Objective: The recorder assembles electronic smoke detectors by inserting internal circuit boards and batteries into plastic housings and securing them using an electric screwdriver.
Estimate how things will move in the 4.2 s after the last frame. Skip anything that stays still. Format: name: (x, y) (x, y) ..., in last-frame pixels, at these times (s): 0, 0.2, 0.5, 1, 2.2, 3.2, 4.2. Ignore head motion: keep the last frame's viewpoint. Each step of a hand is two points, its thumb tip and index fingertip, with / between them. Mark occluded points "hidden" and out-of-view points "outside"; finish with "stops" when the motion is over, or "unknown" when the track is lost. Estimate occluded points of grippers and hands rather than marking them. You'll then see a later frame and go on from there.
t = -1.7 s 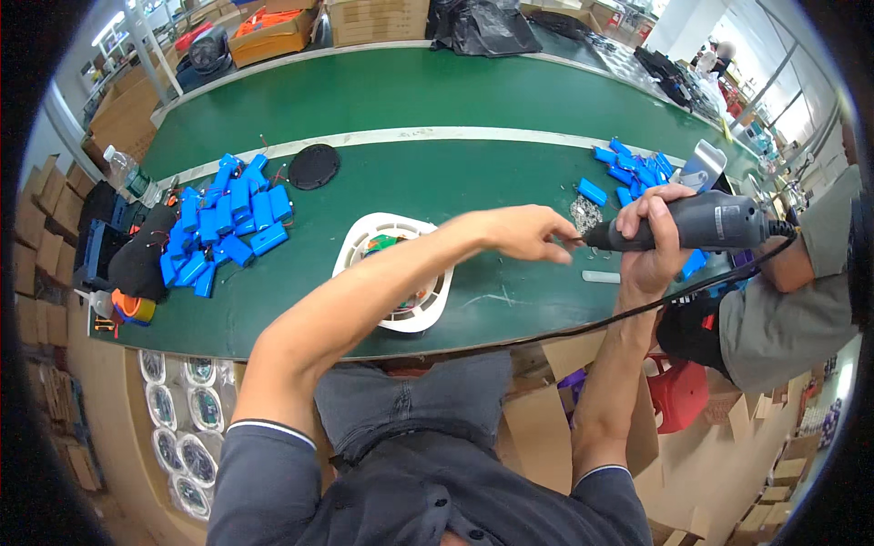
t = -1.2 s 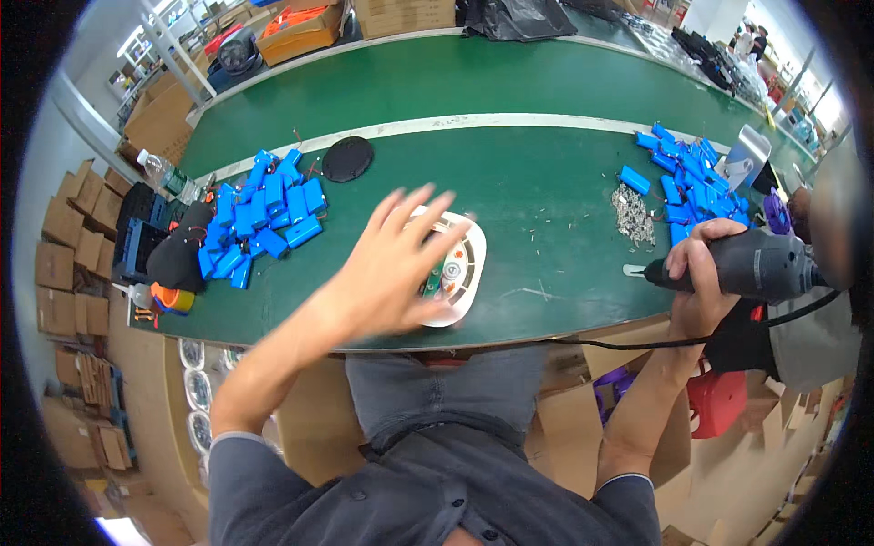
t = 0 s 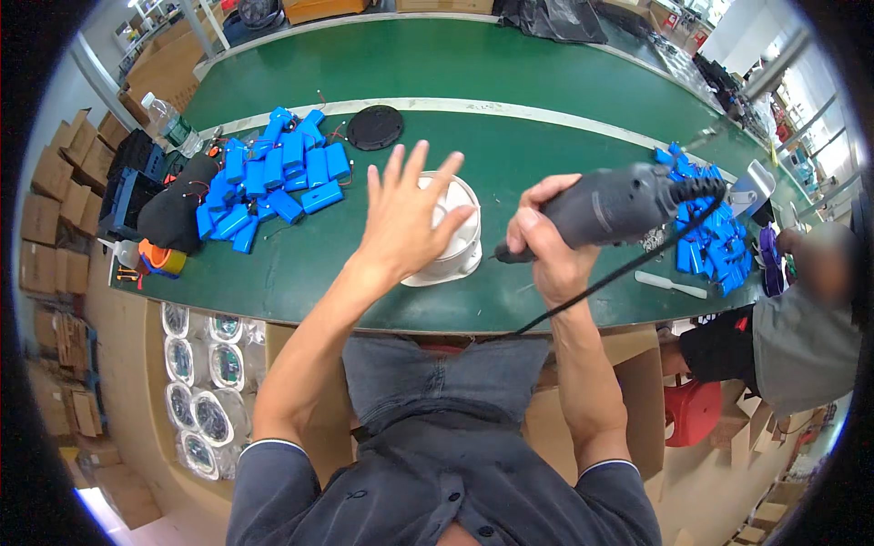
dark gray electric screwdriver: (597, 210) (582, 196) (581, 196) (566, 195) (540, 177) (600, 204) (572, 188)
white plastic housing: (440, 232) (441, 233) (444, 234) (445, 231) (444, 245) (445, 253) hidden
left hand: (461, 212)/(448, 163) (478, 226)/(464, 175) (480, 227)/(467, 175) (476, 228)/(457, 168) (459, 273)/(484, 201) (456, 281)/(476, 200) unknown
right hand: (517, 215)/(537, 189) (505, 202)/(522, 179) (502, 202)/(518, 179) (486, 208)/(501, 191) (475, 208)/(487, 191) (527, 213)/(544, 188) (494, 208)/(510, 196)

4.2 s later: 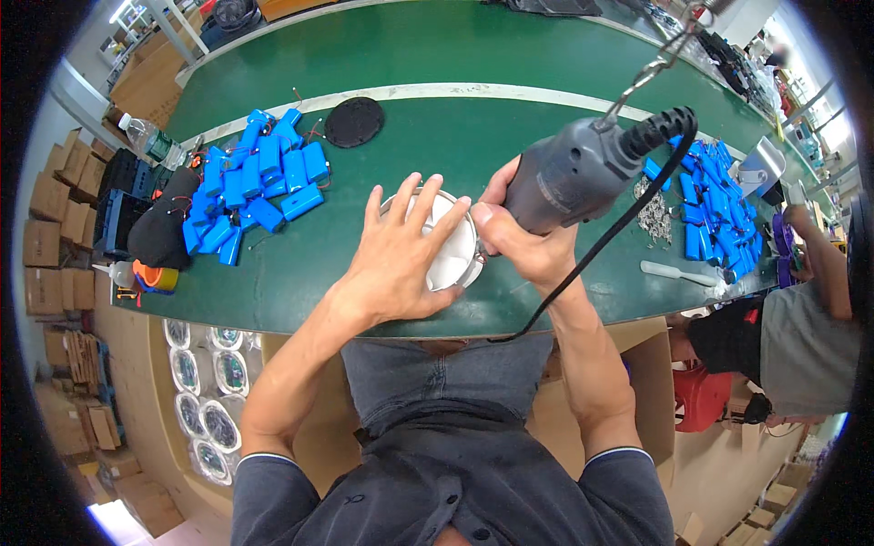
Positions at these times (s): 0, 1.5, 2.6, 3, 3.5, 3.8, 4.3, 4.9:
dark gray electric screwdriver: (567, 177) (612, 196) (576, 177) (664, 192) (746, 290) (676, 286) stops
white plastic housing: hidden (447, 249) (448, 251) (448, 248) (451, 247) (441, 245) (456, 177) (456, 194)
white plastic ring: hidden hidden hidden hidden hidden (443, 232) (467, 188) (485, 171)
right hand: (475, 211)/(492, 196) (520, 206)/(533, 181) (486, 206)/(500, 193) (565, 197)/(583, 177) (732, 301)/(653, 187) (530, 202)/(517, 197) (489, 200)/(490, 134) (510, 188)/(519, 117)

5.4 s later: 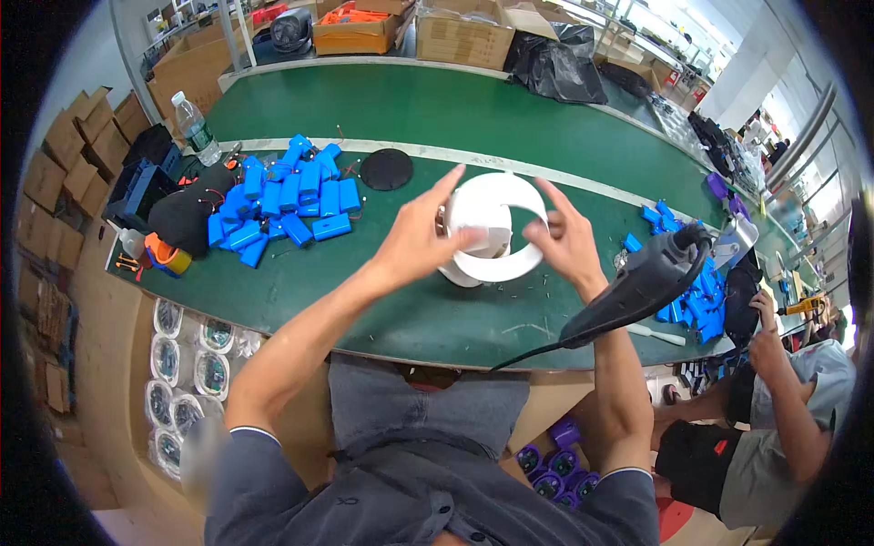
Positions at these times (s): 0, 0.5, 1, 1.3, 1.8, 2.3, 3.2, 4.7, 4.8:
white plastic housing: (477, 242) (476, 237) (487, 196) (482, 214) (398, 188) (410, 201) (447, 242) (455, 251) (456, 252)
green circuit board: hidden hidden hidden hidden (418, 184) (449, 203) (463, 225) (466, 245) (465, 246)
white plastic ring: (497, 227) (479, 227) (492, 186) (486, 202) hidden hidden hidden hidden hidden
left hand: (481, 235)/(463, 173) (456, 216)/(441, 235) (475, 154)/(471, 176) (466, 177)/(464, 194) (376, 211)/(431, 201) (390, 222)/(424, 209) (434, 276)/(484, 262) (429, 256)/(483, 226) (427, 256)/(483, 225)
right hand: (527, 230)/(530, 191) (515, 212)/(507, 230) (532, 155)/(517, 175) (532, 173)/(514, 193) (474, 208)/(474, 188) (441, 223)/(459, 171) (460, 243)/(465, 194) (495, 257)/(502, 215) (496, 257)/(502, 217)

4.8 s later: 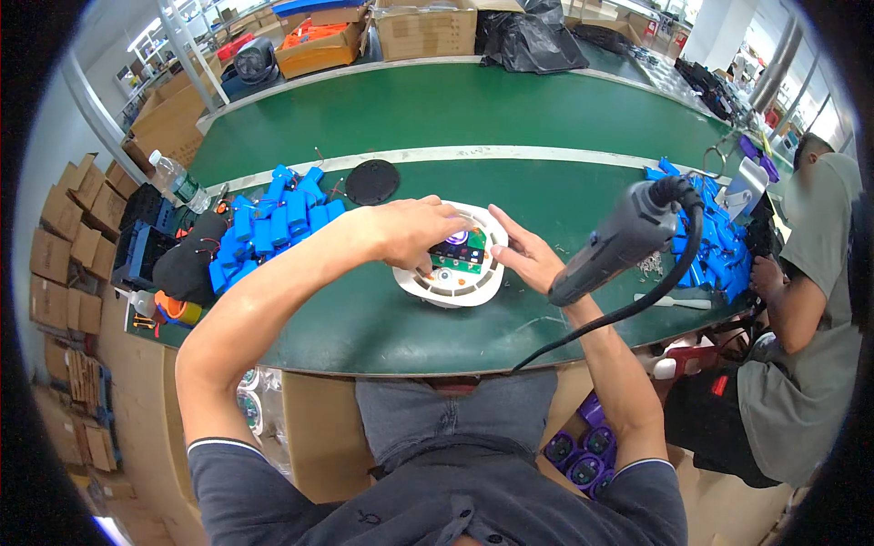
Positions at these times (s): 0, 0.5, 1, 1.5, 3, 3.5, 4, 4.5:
green circuit board: (457, 250) (464, 254) (467, 233) (471, 246) (463, 227) (465, 249) (457, 225) (452, 216)
left hand: (420, 269)/(472, 225) (424, 272)/(473, 229) (448, 250)/(465, 212) (466, 269)/(472, 219) (472, 241)/(473, 211) (451, 268)/(446, 239) (439, 237)/(443, 225) (441, 231)/(440, 222)

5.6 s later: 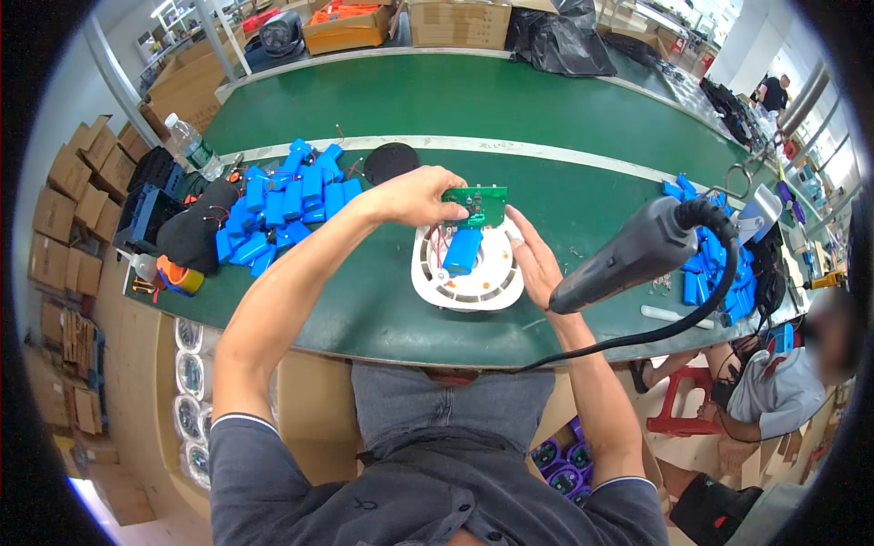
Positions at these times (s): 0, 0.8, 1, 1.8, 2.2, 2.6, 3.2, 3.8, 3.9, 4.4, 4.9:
green circuit board: (475, 205) (492, 228) (494, 223) (483, 219) (491, 215) (498, 211) (495, 236) (469, 273) (466, 268) (464, 260) (479, 254)
blue battery pack: (462, 250) (473, 260) (473, 257) (453, 253) (456, 252) (461, 254) (460, 250) (457, 245) (439, 255) hidden hidden
left hand: (463, 217)/(461, 208) (481, 235)/(480, 219) (481, 234)/(481, 220) (465, 262)/(454, 190) (473, 287)/(440, 201) (470, 291)/(438, 205) (471, 287)/(439, 206) (433, 263)/(450, 169) (419, 243)/(438, 156) (461, 277)/(453, 287) (475, 269)/(466, 279)
right hand: (517, 242)/(509, 210) (516, 242)/(508, 210) (515, 243)/(510, 212) (499, 232)/(497, 211) (496, 230)/(503, 216) (498, 227)/(509, 222) (518, 236)/(505, 222) (498, 322)/(492, 294) (489, 338)/(484, 307) (492, 308)/(514, 236) (514, 304)/(534, 240)

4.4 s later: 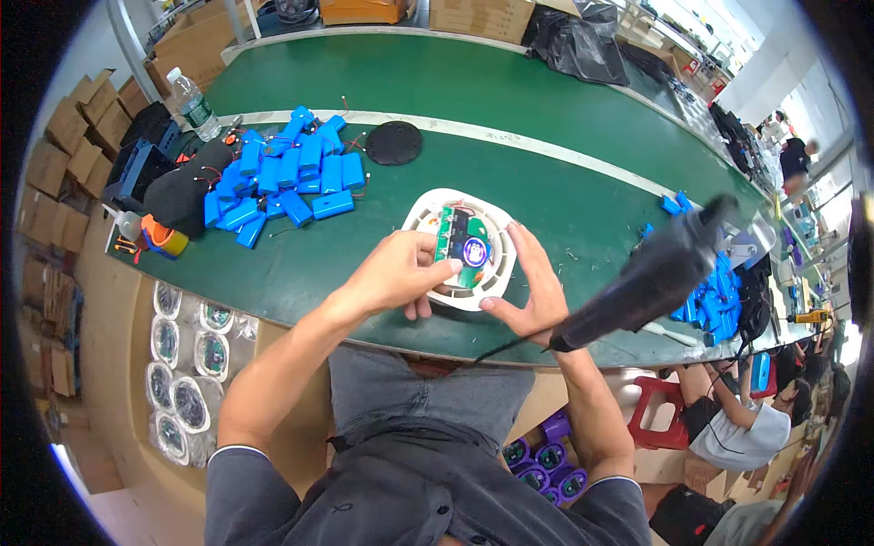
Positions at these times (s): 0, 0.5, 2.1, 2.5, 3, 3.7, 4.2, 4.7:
green circuit board: (463, 247) (480, 243) (475, 243) (481, 238) (484, 238) (485, 228) (478, 227) (491, 234)
translucent plastic pry tool: hidden hidden (541, 360) (555, 307) (532, 275) (508, 250) (505, 263) (540, 272)
left hand: (459, 265)/(449, 273) (476, 258)/(463, 267) (445, 256)/(476, 240) (461, 243)/(484, 232) (470, 241)/(489, 231) (481, 258)/(492, 240) (477, 251)/(490, 240) (462, 235)/(486, 221)
right hand: (486, 300)/(516, 229) (508, 298)/(536, 236) (556, 370)/(539, 361) (567, 318)/(553, 309) (577, 289)/(571, 286) (571, 267)/(582, 266) (563, 301)/(560, 291) (563, 309)/(558, 295)

